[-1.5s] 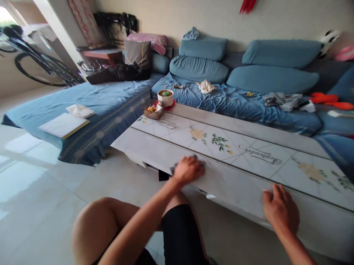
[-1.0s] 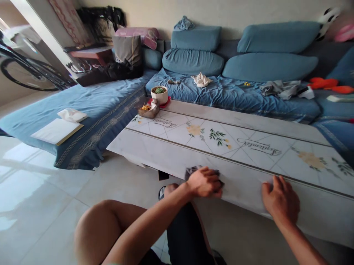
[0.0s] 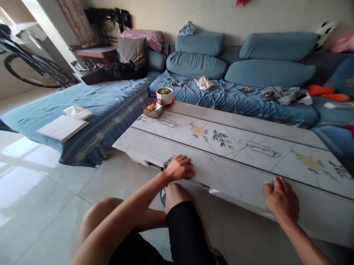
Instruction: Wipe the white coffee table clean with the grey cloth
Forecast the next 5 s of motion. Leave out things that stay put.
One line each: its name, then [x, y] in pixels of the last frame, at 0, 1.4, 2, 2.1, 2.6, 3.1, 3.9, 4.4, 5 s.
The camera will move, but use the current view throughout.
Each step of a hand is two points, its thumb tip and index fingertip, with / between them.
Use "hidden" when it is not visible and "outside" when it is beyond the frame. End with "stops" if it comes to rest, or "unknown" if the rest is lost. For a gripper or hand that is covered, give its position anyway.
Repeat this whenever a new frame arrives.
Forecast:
grey cloth: [173, 163] [229, 174] [204, 157] [223, 168] [148, 141] [186, 155] [178, 152] [182, 149] [176, 153]
left hand: [191, 169]/[186, 169] [248, 168]/[247, 170] [214, 150]/[214, 150] [238, 162]/[239, 163] [162, 133]/[159, 134] [202, 157]/[200, 154] [193, 147]/[192, 148] [195, 147]/[194, 149] [191, 151]/[190, 154]

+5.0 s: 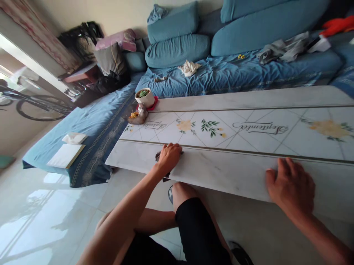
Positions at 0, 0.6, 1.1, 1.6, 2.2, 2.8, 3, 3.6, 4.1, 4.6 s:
grey cloth: [163, 156] [223, 165] [113, 160] [224, 175] [213, 169] [150, 164] [212, 167] [169, 166] [169, 162] [221, 153]
left hand: [178, 150]/[179, 153] [244, 158]/[243, 159] [121, 151]/[121, 154] [248, 190]/[248, 189] [231, 180]/[233, 177] [159, 162]/[159, 160] [227, 177]/[226, 175] [184, 170]/[185, 167] [179, 170]/[181, 166] [261, 165]/[256, 155]
right hand: [271, 168]/[278, 157] [271, 168]/[279, 158] [271, 168]/[278, 157] [272, 168]/[278, 156] [271, 167]/[277, 158] [273, 168]/[274, 159] [275, 169]/[276, 159] [276, 171]/[277, 160] [278, 171]/[276, 160] [279, 167]/[280, 156]

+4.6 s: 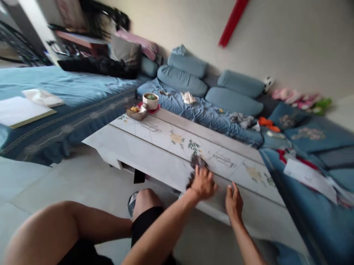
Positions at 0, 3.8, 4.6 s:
grey cloth: [197, 168] [177, 135] hidden
left hand: [221, 182]/[219, 175] [105, 131]/[102, 135] [105, 132]/[101, 135]
right hand: [229, 187]/[229, 182] [160, 132]/[166, 135] unknown

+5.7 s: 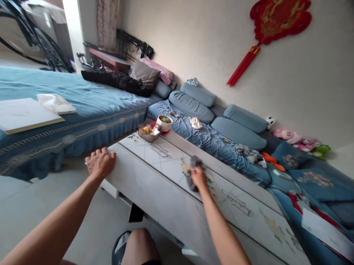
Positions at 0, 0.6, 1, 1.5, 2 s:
grey cloth: [195, 171] [274, 225] [232, 176] [170, 139] [160, 156]
right hand: [191, 170]/[189, 175] [270, 207]/[263, 214] [222, 162]/[221, 165] [170, 136]/[170, 134] [156, 154]/[156, 149]

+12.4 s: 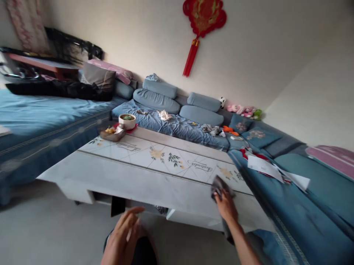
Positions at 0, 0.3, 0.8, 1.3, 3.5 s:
grey cloth: [221, 191] [219, 180] [172, 166] [202, 171] [143, 141]
left hand: [137, 212]/[142, 203] [152, 181]/[153, 180] [180, 226]/[183, 204] [180, 204]/[181, 209] [138, 169]/[133, 163]
right hand: [215, 192]/[216, 188] [212, 178]/[213, 177] [172, 176]/[172, 169] [197, 175]/[199, 173] [139, 143]/[142, 138]

